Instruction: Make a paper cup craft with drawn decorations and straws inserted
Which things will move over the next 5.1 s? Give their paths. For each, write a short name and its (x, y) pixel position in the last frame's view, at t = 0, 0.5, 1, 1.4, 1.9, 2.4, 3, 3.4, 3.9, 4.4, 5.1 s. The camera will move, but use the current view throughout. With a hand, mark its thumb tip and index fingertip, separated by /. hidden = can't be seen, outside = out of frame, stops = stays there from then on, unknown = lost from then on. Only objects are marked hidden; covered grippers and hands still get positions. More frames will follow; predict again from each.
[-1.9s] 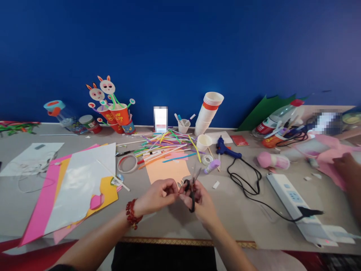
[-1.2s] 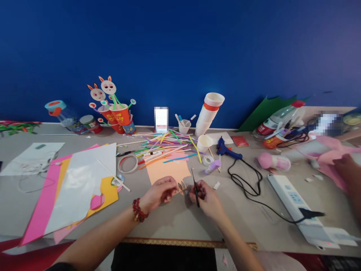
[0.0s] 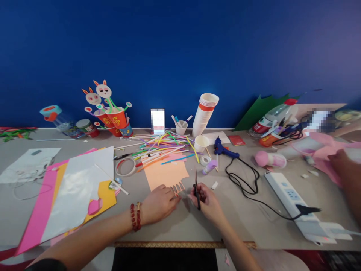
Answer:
black-handled scissors: (197, 190) (197, 191) (197, 193) (185, 206) (184, 205) (184, 205) (184, 205) (184, 205) (184, 206) (184, 206) (187, 192)
small orange paper ear cutouts: (182, 200) (181, 208) (177, 200) (173, 192) (175, 189) (175, 190) (175, 190) (175, 188) (174, 189) (173, 189) (177, 194)
left hand: (177, 207)/(181, 201) (182, 207)/(180, 205) (180, 206)/(180, 205) (176, 187)/(172, 188) (177, 191)/(172, 189) (178, 192)/(172, 191) (177, 193)/(171, 191) (176, 188)/(173, 187) (176, 188)/(172, 188) (175, 189)/(171, 188) (178, 197)/(176, 194)
right hand: (187, 196)/(194, 194) (187, 196)/(194, 194) (187, 198)/(194, 197) (184, 214)/(185, 218) (182, 214)/(186, 216) (183, 217)/(188, 218) (183, 217)/(189, 218) (181, 215)/(190, 216) (181, 216)/(189, 217) (180, 216)/(189, 216) (175, 198)/(181, 192)

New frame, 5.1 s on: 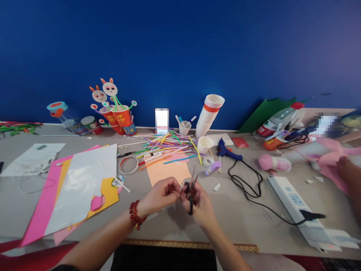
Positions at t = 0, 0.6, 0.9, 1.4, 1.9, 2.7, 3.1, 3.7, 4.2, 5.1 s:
black-handled scissors: (191, 192) (188, 198) (187, 204) (187, 205) (187, 205) (188, 201) (185, 203) stops
small orange paper ear cutouts: (180, 194) (176, 193) (179, 190) (179, 189) (178, 188) (175, 185) stops
left hand: (181, 197)/(179, 193) (179, 187)/(176, 191) (181, 190)/(176, 193) (181, 191)/(175, 194) (181, 191)/(174, 193) (178, 185)/(173, 187) stops
right hand: (178, 198)/(184, 192) (179, 205)/(187, 205) (183, 213)/(190, 213) (183, 214)/(190, 214) (182, 213)/(192, 213) (183, 209)/(192, 210) (180, 212)/(188, 212) (179, 212)/(189, 212) (180, 211)/(191, 213) (181, 213)/(188, 213)

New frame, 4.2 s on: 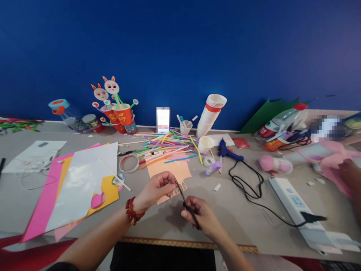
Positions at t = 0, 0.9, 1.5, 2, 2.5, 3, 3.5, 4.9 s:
black-handled scissors: (186, 202) (185, 203) (185, 203) (185, 201) (193, 196) (197, 190) (195, 188) (174, 191)
small orange paper ear cutouts: (177, 186) (177, 185) (178, 185) (178, 184) (175, 183) (173, 182) (171, 183) (168, 181)
left hand: (180, 185)/(175, 186) (178, 184)/(174, 185) (178, 183)/(176, 186) (178, 183)/(176, 186) (176, 181)/(174, 183) (169, 177)/(175, 180) (170, 181)/(173, 179) (170, 181)/(174, 179)
right hand: (180, 210)/(191, 212) (181, 212)/(188, 213) (182, 211)/(188, 213) (182, 210)/(188, 213) (187, 201)/(197, 204) (197, 194)/(203, 190) (204, 195)/(203, 184) (173, 186)/(170, 188)

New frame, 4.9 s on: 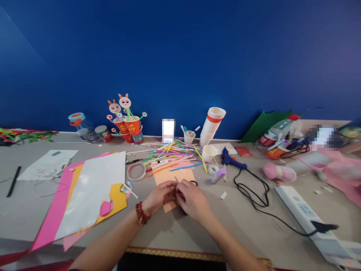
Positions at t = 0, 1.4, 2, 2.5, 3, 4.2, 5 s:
small orange paper ear cutouts: (175, 189) (186, 185) (183, 180) (184, 179) (184, 179) (184, 179) (181, 180)
round paper bunny face: (126, 187) (126, 187) (126, 187) (126, 189) (126, 192) (164, 186) (174, 185)
short white straw: (131, 191) (131, 191) (131, 191) (135, 189) (137, 186) stops
left hand: (177, 188)/(180, 187) (170, 198)/(179, 190) (116, 190)/(118, 188) (129, 191)/(130, 185) (126, 195)/(131, 187) (162, 187)/(166, 177) (174, 186)/(175, 169)
right hand: (181, 194)/(178, 195) (186, 183)/(187, 185) (186, 179)/(186, 180) stops

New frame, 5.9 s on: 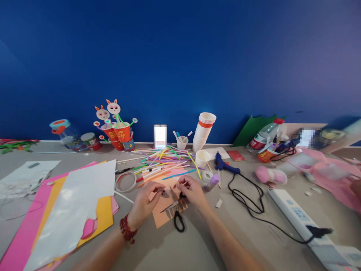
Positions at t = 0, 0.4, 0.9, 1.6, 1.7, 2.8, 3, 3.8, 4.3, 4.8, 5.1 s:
round paper bunny face: (165, 193) (167, 198) (169, 203) (175, 211) (174, 212) (175, 208) (176, 218) (149, 209) (150, 196) (170, 200) (169, 201)
purple glue stick: (212, 182) (212, 182) (212, 182) (212, 182) (212, 182) (212, 182) (213, 185) (218, 202) (202, 205) (185, 207) (182, 205)
purple glue stick cap: (215, 178) (215, 178) (215, 178) (215, 178) (215, 178) (216, 178) (204, 181) (145, 193) (142, 190) (140, 189) (140, 189)
left hand: (162, 191)/(165, 186) (164, 195)/(169, 192) (161, 197)/(167, 187) (170, 214)/(180, 203) (169, 213)/(178, 200) (173, 206)/(180, 207) (174, 215)/(182, 215) (151, 207)/(154, 210) (150, 193)/(153, 194) (170, 197)/(177, 190) (172, 200)/(180, 196)
right hand: (178, 185)/(178, 188) (178, 183)/(177, 183) (173, 199)/(173, 191) (186, 216)/(185, 207) (185, 220)/(183, 212) (212, 187)/(214, 182) unknown

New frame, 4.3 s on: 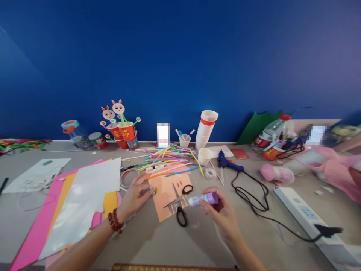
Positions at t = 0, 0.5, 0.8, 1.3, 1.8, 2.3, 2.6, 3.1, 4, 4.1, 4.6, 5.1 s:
round paper bunny face: (153, 191) (171, 194) (171, 195) (173, 198) (172, 198) (175, 195) (173, 198) (173, 199) (174, 200) stops
purple glue stick: (203, 199) (185, 201) (182, 199) (184, 198) (182, 199) (193, 195) (183, 198) (181, 200) (184, 199) (184, 198) (186, 196) (188, 197)
left hand: (153, 189)/(155, 190) (172, 191)/(178, 186) (173, 195)/(181, 192) (174, 197)/(182, 196) (174, 195)/(181, 196) (173, 196)/(181, 191) (175, 198)/(183, 195) stops
right hand: (201, 200)/(202, 194) (183, 206)/(182, 195) (180, 203)/(178, 194) (181, 199)/(180, 193) (181, 202)/(180, 195) (188, 195)/(189, 190) (180, 198)/(180, 193) (178, 201)/(178, 195) (182, 198)/(183, 193) (180, 198)/(181, 194) (184, 195)/(184, 191) (184, 196)/(185, 193)

